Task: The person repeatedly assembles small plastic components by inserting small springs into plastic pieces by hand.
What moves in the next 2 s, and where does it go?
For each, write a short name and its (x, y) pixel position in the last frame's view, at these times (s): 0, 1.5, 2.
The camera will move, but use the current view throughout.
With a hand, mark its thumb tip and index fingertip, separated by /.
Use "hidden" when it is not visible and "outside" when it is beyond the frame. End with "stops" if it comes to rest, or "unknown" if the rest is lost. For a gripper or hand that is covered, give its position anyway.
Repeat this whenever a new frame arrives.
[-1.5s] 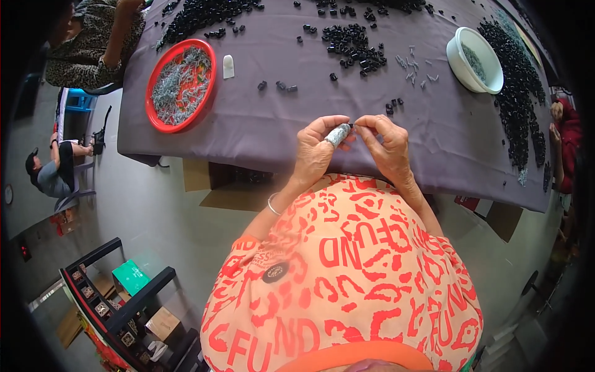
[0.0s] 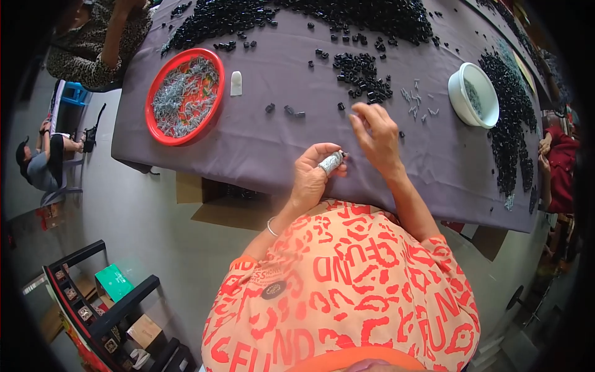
small black plastic piece with spring: (343, 154) (355, 156) (356, 158)
small black plastic piece: (341, 106) (373, 157) (369, 158)
left hand: (335, 158)/(336, 147) (349, 161)/(349, 151) (351, 163)/(351, 151)
right hand: (352, 119)/(355, 110) (373, 162)/(374, 152) (372, 164)/(373, 154)

